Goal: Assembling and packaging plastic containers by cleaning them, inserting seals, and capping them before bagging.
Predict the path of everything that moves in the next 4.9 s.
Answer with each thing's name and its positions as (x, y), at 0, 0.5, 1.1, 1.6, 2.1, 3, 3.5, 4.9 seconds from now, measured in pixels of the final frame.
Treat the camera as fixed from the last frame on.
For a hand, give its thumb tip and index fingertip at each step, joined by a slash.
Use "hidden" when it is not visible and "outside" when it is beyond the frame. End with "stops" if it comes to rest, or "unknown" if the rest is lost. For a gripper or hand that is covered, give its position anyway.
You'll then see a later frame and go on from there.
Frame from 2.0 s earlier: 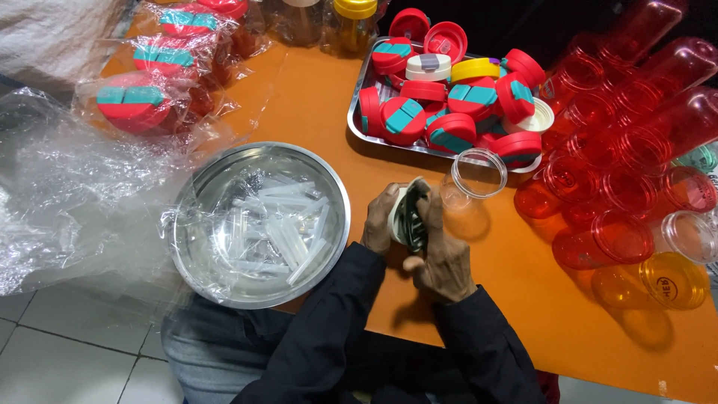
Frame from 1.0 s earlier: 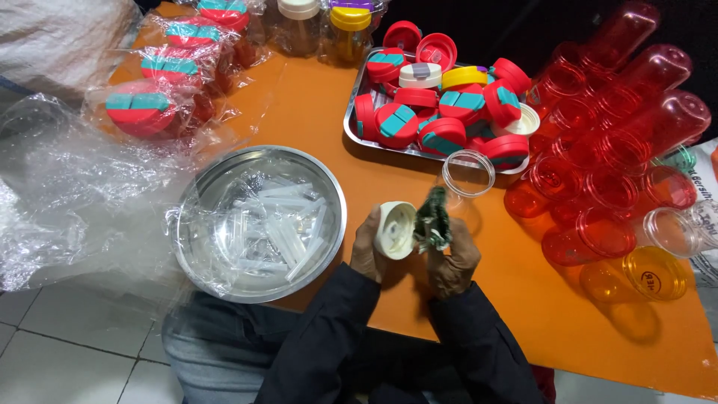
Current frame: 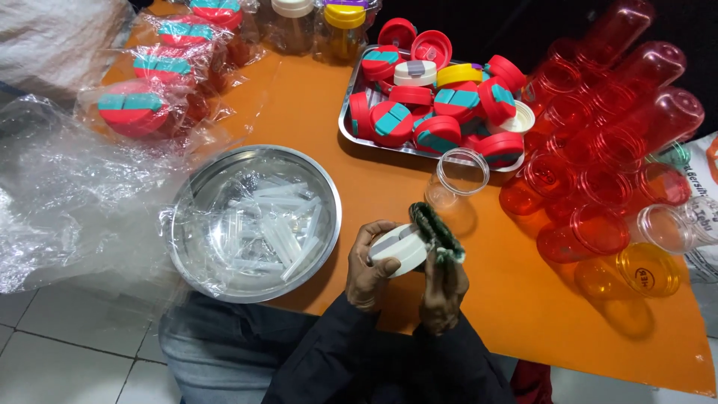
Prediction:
white lid with grey flip tabs: (398, 249) (394, 243) (389, 241) (385, 240) (392, 253) (384, 235) (390, 256) hidden
green leaf-patterned cloth: (438, 236) (414, 253) (395, 255) (403, 258) (402, 224) (405, 252) (399, 211) (396, 243)
left hand: (396, 263)/(391, 228) (383, 250)/(390, 223) (371, 227)/(410, 221) (350, 225)/(399, 208) (368, 228)/(396, 217) (351, 216)/(394, 212) (354, 219)/(392, 213) (356, 229)/(396, 237)
right hand: (429, 261)/(434, 249) (409, 283)/(408, 259) (371, 308)/(380, 254) (398, 287)/(386, 254) (419, 238)/(406, 208) (398, 283)/(399, 249) (416, 225)/(402, 205) (387, 278)/(377, 252)

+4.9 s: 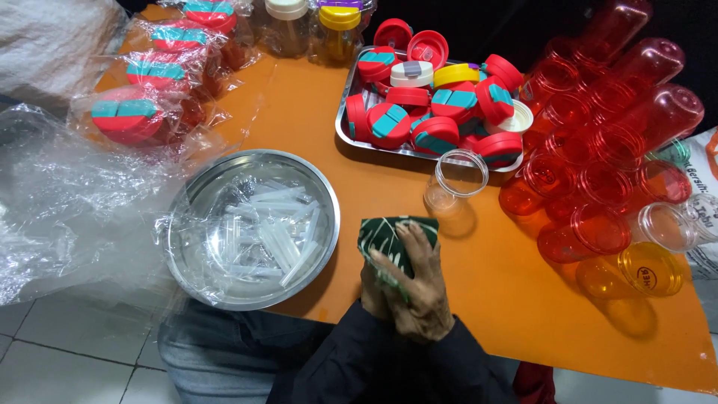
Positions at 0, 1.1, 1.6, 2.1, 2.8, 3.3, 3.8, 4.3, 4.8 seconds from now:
white lid with grey flip tabs: hidden (396, 259) (392, 232) (399, 225) (392, 224) stops
green leaf-patterned cloth: (395, 244) (417, 225) (442, 259) (457, 241) (481, 242) stops
translucent plastic straw: hidden hidden hidden hidden hidden hidden hidden (318, 183) (393, 196)
left hand: (355, 230)/(395, 238) (375, 235)/(402, 231) (421, 230)/(390, 208) (432, 234)/(398, 202) (406, 240)/(393, 216) (303, 252)/(297, 229) (303, 248)/(299, 241) (329, 228)/(318, 211) (402, 251)/(386, 202)
right hand: (387, 280)/(376, 253) (419, 246)/(409, 270) (433, 227)/(435, 253) (464, 226)/(487, 213) (412, 225)/(412, 216) (317, 211)/(306, 212) (308, 215)/(304, 213) (343, 183)/(340, 181) (394, 201)/(393, 195)

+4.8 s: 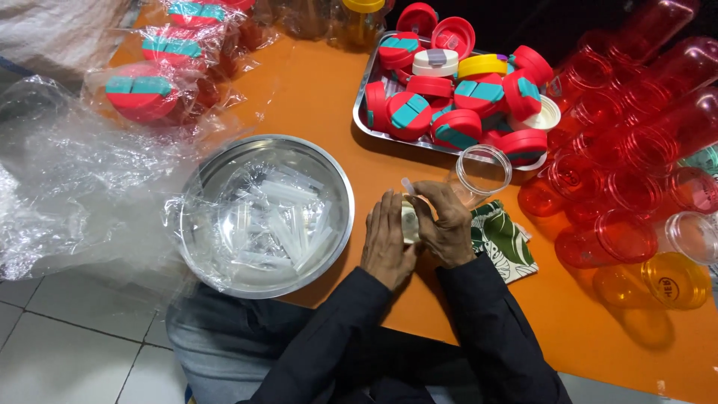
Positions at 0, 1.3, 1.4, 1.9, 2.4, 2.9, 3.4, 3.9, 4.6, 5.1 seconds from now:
white lid with grey flip tabs: (407, 221) (397, 196) stops
left hand: (414, 246)/(401, 195) (407, 199)/(406, 187) (407, 199)/(406, 187) (406, 197)/(404, 186) (403, 200)/(404, 191) (406, 198)/(405, 191) (409, 199)/(406, 193) (405, 200)/(406, 196) (404, 196)/(405, 191) (399, 212)/(391, 178)

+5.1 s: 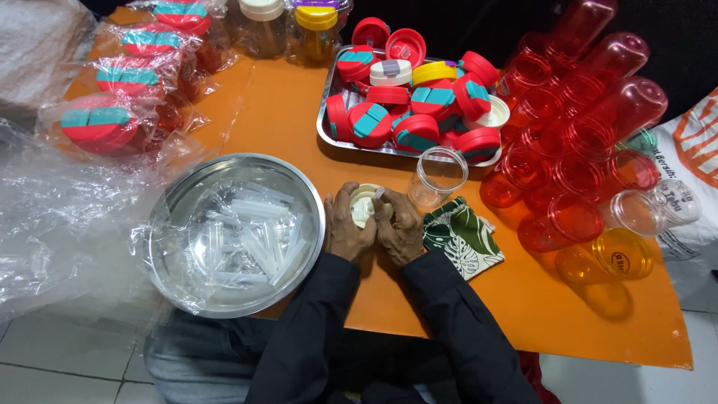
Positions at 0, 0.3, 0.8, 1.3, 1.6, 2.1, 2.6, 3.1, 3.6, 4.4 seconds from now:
white lid with grey flip tabs: (366, 206) (370, 214) (372, 215) (386, 226) (429, 238) (469, 241) (464, 238) (459, 206) (392, 172) (370, 185)
clear plastic jar: (436, 177) (436, 177) (436, 177) (436, 177) (436, 177) (435, 181) (373, 196) (373, 199) (369, 195) (368, 208)
translucent plastic straw: (376, 199) (376, 207) (375, 211) (386, 226) (429, 240) (470, 241) (465, 234) (418, 206) hidden hidden
left hand: (370, 218)/(358, 186) (381, 236)/(362, 189) (383, 238)/(358, 190) (409, 251)/(367, 196) (439, 266)/(404, 200) (458, 205)/(417, 153) (396, 217)/(362, 177) (391, 216)/(357, 179) (401, 211)/(360, 171) (400, 205)/(355, 160)
right hand: (378, 197)/(383, 186) (386, 204)/(378, 198) (392, 212)/(391, 198) (442, 222)/(412, 213) (468, 226)/(431, 214) (512, 237)/(464, 221) (506, 229)/(460, 220) (481, 208)/(476, 179) (373, 200)/(382, 137) (364, 218)/(352, 155)

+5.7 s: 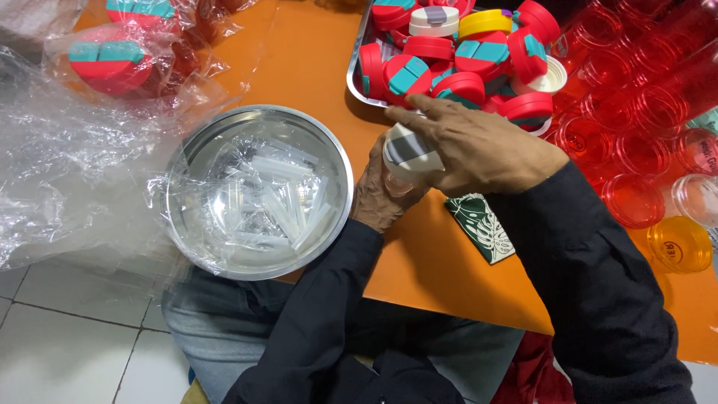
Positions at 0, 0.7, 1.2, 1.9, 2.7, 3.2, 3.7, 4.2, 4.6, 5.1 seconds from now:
left hand: (430, 176)/(387, 127) (429, 184)/(384, 132) (432, 180)/(402, 131) (434, 184)/(386, 131) (428, 185)/(385, 135) (437, 186)/(387, 137) stops
right hand: (420, 182)/(391, 108) (400, 193)/(390, 102) (383, 161)/(440, 136) (387, 166)/(436, 133) (394, 180)/(425, 122) (416, 201)/(379, 116) (413, 200)/(399, 95) (417, 186)/(403, 96) (414, 188)/(408, 95) (408, 190)/(417, 98)

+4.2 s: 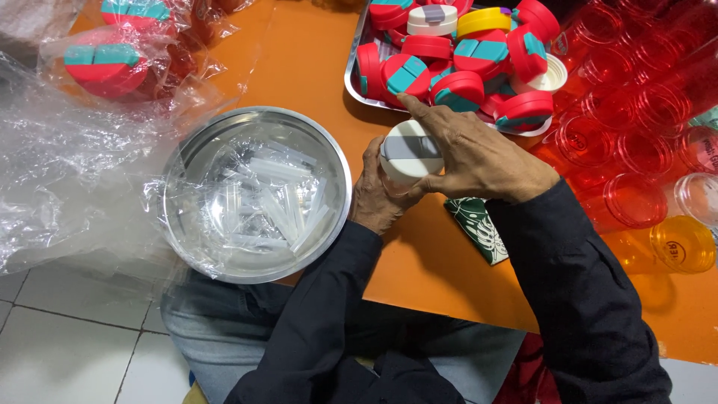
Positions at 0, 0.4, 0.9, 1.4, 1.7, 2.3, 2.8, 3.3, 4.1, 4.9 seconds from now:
white lid with grey flip tabs: (412, 150) (413, 150) (414, 150) (420, 154) (446, 147) stops
clear plastic jar: (401, 182) (401, 182) (401, 182) (410, 183) (432, 176) (425, 166) stops
clear plastic bag: hidden hidden hidden hidden hidden hidden hidden (167, 144) (282, 161) (351, 201)
left hand: (432, 187)/(384, 138) (431, 185)/(382, 139) (430, 185)/(384, 140) (421, 186)/(385, 144) (421, 205)/(402, 149) (416, 257)/(409, 215) (161, 216)/(58, 198) (148, 182)/(72, 167) (209, 144)/(199, 138) (247, 173)/(286, 174)
right hand: (418, 186)/(403, 94) (415, 188)/(408, 93) (409, 190)/(417, 97) (390, 198)/(458, 129) (412, 179)/(457, 147) (439, 232)/(444, 228) (216, 127)/(251, 78) (227, 91)/(236, 92) (362, 207)/(366, 189) (426, 239)/(417, 224)

